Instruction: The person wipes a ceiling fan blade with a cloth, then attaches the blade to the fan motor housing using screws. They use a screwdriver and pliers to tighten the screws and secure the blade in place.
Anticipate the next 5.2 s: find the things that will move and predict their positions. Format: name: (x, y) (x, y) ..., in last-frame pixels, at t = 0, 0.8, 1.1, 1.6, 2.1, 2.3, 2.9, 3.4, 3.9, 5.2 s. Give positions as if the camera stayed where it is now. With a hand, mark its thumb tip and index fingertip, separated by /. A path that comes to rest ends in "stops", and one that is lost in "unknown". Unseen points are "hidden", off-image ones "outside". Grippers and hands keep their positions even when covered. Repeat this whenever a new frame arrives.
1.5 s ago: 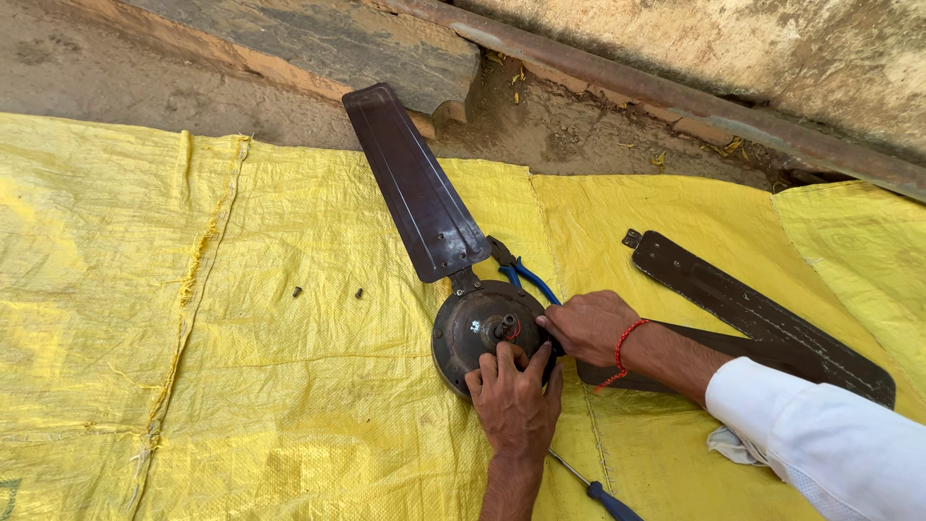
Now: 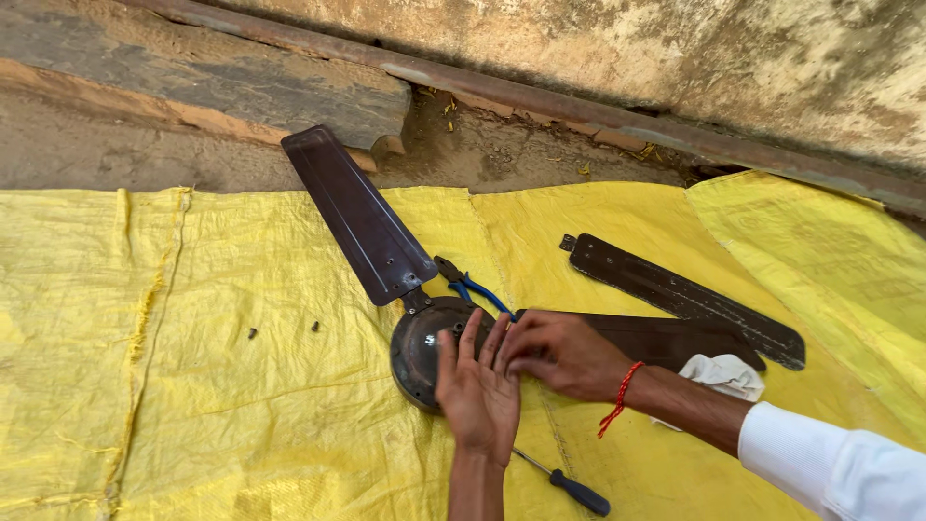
blue-handled screwdriver: (554, 475) (554, 475) (554, 475) (554, 475) (554, 475) (554, 475) (558, 457) (558, 313) (548, 324) (536, 320)
left hand: (450, 332)/(481, 309) (507, 374)/(495, 357) (506, 374)/(495, 358) (508, 375)/(484, 355) (508, 375)/(479, 353) (506, 373)/(485, 351) (508, 354)/(495, 353) (508, 356)/(497, 349) stops
right hand: (517, 365)/(512, 356) (512, 354)/(504, 347) (508, 355)/(507, 347) (498, 349)/(507, 348) (499, 352)/(509, 345) (498, 338)/(530, 359) (589, 467)/(586, 453) (588, 319)/(567, 306) (571, 330)/(558, 315) (543, 325)/(544, 302)

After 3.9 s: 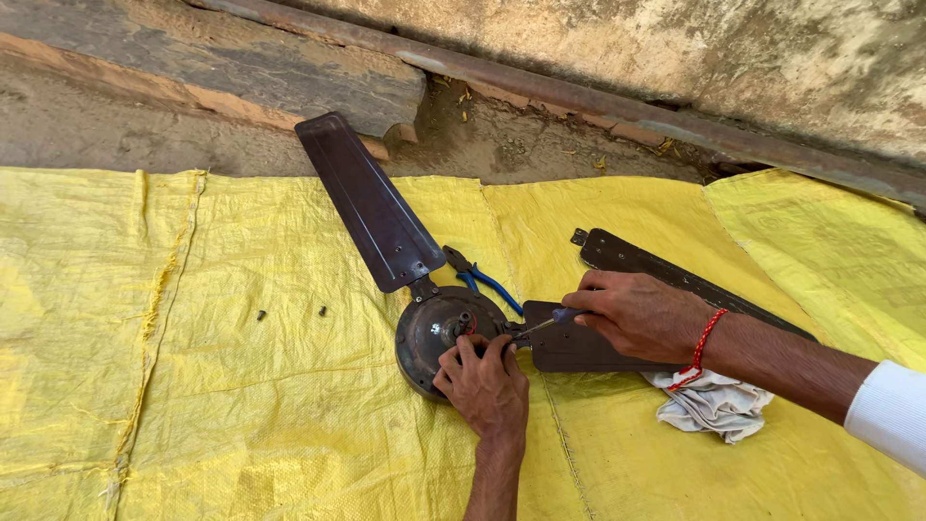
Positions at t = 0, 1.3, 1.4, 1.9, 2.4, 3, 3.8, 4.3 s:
blue-handled screwdriver: (556, 317) (543, 313) (543, 311) (534, 315) (532, 316) (531, 315) (528, 320) (527, 323)
right hand: (578, 324)/(566, 308) (550, 318)/(552, 294) (544, 316)/(558, 297) (533, 320)/(535, 298) (530, 325)/(530, 309) (543, 322)/(538, 307) (540, 332)/(553, 318) (549, 330)/(541, 314)

